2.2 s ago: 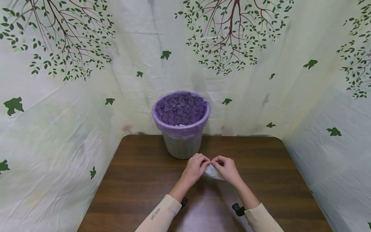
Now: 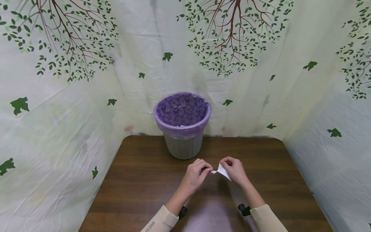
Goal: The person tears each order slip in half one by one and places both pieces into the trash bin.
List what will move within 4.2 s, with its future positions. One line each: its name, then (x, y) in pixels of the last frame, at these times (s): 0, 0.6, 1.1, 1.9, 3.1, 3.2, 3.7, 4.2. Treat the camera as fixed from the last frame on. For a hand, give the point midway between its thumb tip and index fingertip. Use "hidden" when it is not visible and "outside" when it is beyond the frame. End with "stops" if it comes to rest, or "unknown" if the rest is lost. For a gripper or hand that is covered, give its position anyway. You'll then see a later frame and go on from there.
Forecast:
white paper order slip half: (213, 172) (202, 172) (193, 156) (188, 128) (181, 114) (181, 115) (180, 117) hidden
white paper order slip half: (224, 171) (225, 171) (221, 160) (208, 132) (194, 115) (194, 116) (191, 116) (187, 119)
left hand: (207, 169) (197, 162) (188, 146) (182, 117) (173, 104) (173, 105) (173, 107) (172, 109)
right hand: (215, 162) (217, 160) (213, 149) (200, 120) (188, 104) (187, 105) (184, 104) (182, 106)

